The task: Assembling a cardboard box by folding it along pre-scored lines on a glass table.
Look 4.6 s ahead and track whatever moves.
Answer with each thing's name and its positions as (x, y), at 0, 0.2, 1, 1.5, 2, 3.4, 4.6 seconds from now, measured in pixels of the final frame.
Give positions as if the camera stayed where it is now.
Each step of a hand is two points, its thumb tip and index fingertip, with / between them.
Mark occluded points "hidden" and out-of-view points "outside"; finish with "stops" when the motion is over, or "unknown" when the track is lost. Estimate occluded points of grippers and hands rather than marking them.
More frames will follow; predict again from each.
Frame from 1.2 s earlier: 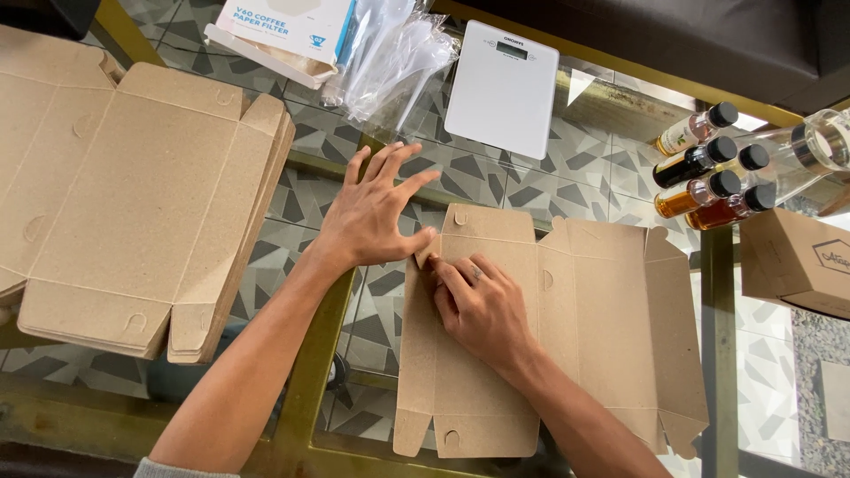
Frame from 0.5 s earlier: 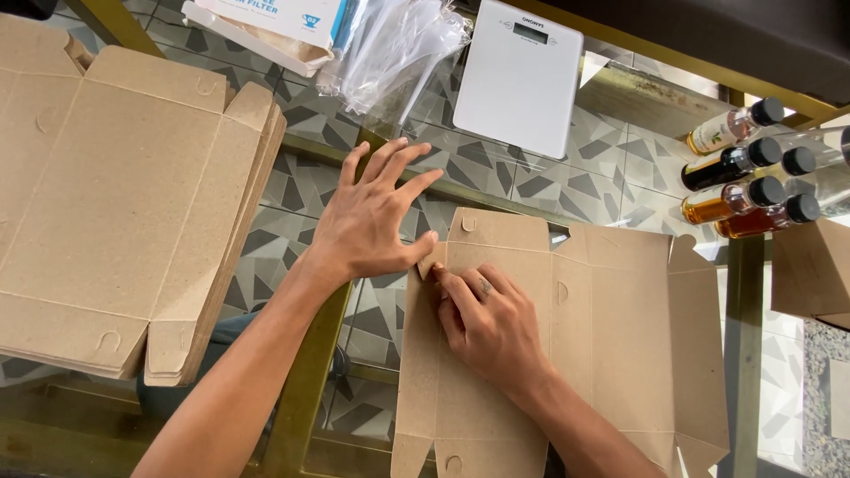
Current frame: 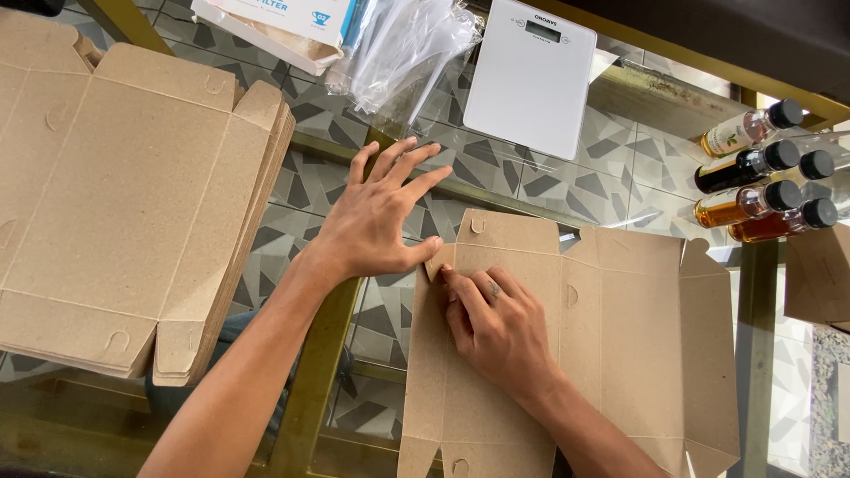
left hand: (438, 245)/(449, 175) (429, 249)/(452, 175) (453, 243)/(445, 175) (430, 248)/(450, 180) (445, 243)/(447, 180) (443, 246)/(449, 193) (449, 241)/(447, 195)

